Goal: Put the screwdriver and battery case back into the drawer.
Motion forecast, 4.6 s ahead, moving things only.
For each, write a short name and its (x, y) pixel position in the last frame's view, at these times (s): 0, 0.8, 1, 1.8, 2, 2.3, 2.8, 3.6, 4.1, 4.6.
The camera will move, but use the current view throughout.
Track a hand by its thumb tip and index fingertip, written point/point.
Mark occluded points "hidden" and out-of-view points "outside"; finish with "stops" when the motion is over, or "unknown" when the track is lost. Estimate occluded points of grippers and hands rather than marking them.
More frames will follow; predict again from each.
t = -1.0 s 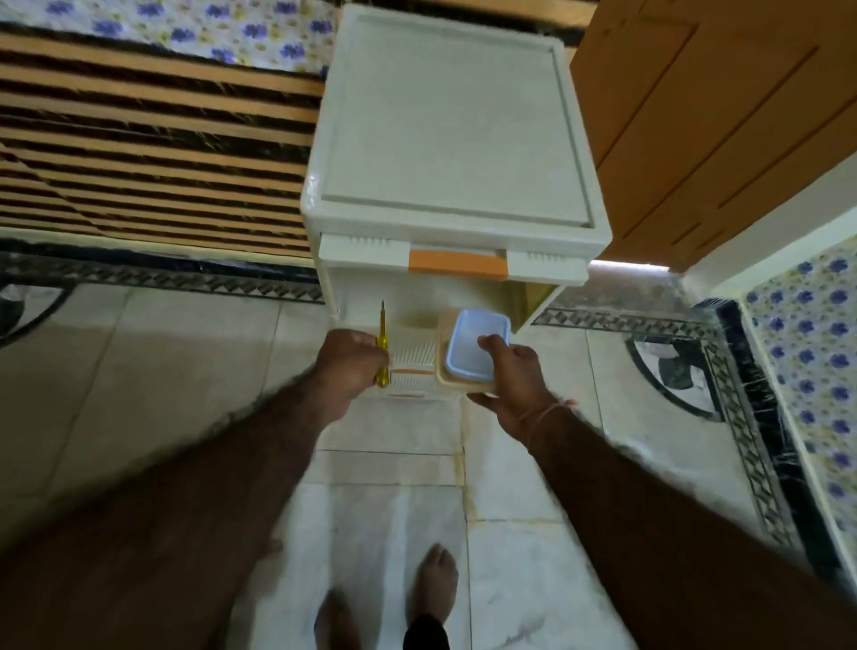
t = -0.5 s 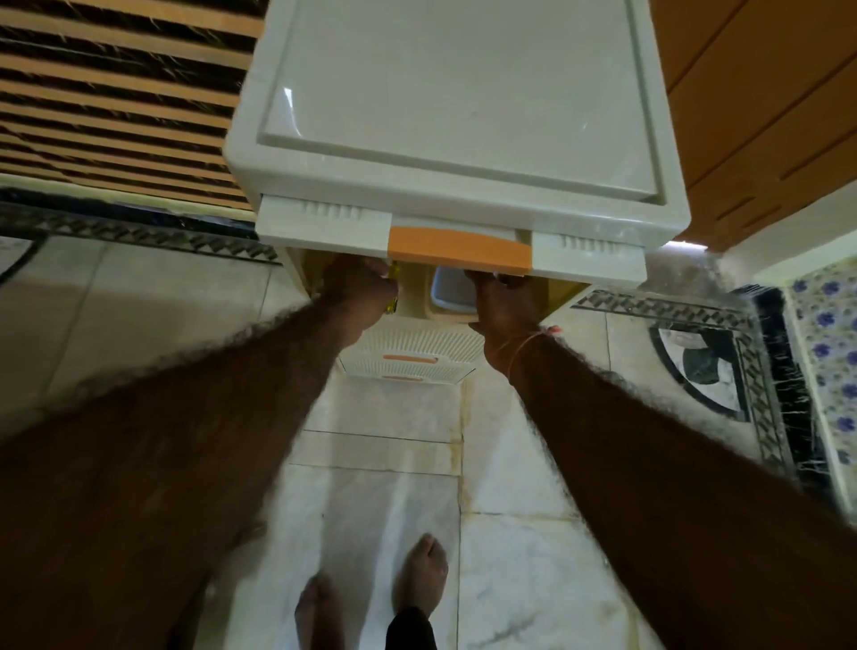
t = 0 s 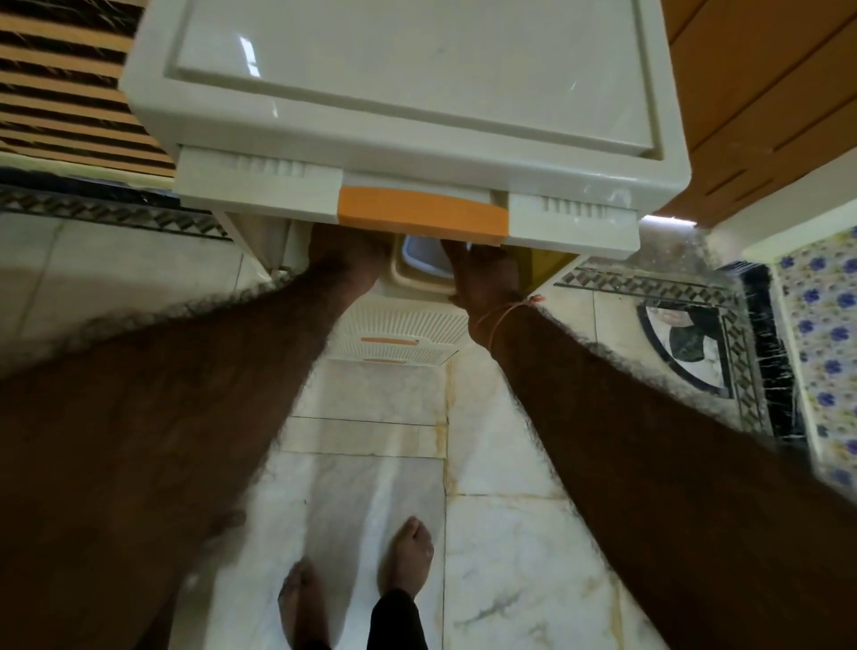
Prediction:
plastic battery case with blue lid: (427, 259) (407, 269) (407, 269) hidden hidden hidden hidden hidden hidden hidden
white ribbed drawer door with orange handle: (418, 208) (416, 207) (420, 201) (401, 310) (399, 314) (401, 326) (411, 266) (413, 238) stops
left hand: (383, 243)/(375, 238) (366, 212)/(346, 194) (356, 217)/(359, 195) (353, 438)/(332, 430) (348, 443)/(330, 435) (345, 490)/(337, 493) (347, 411)/(361, 339) (359, 361)/(365, 286) (321, 356)/(333, 294) (336, 351)/(348, 302)
right hand: (441, 245)/(450, 254) (442, 270)/(455, 230) (448, 258)/(452, 214) (412, 410)/(423, 442) (417, 400)/(423, 451) (403, 461)/(410, 480) (396, 440)/(411, 363) (418, 372)/(421, 300) (427, 372)/(432, 298) (417, 355)/(421, 283)

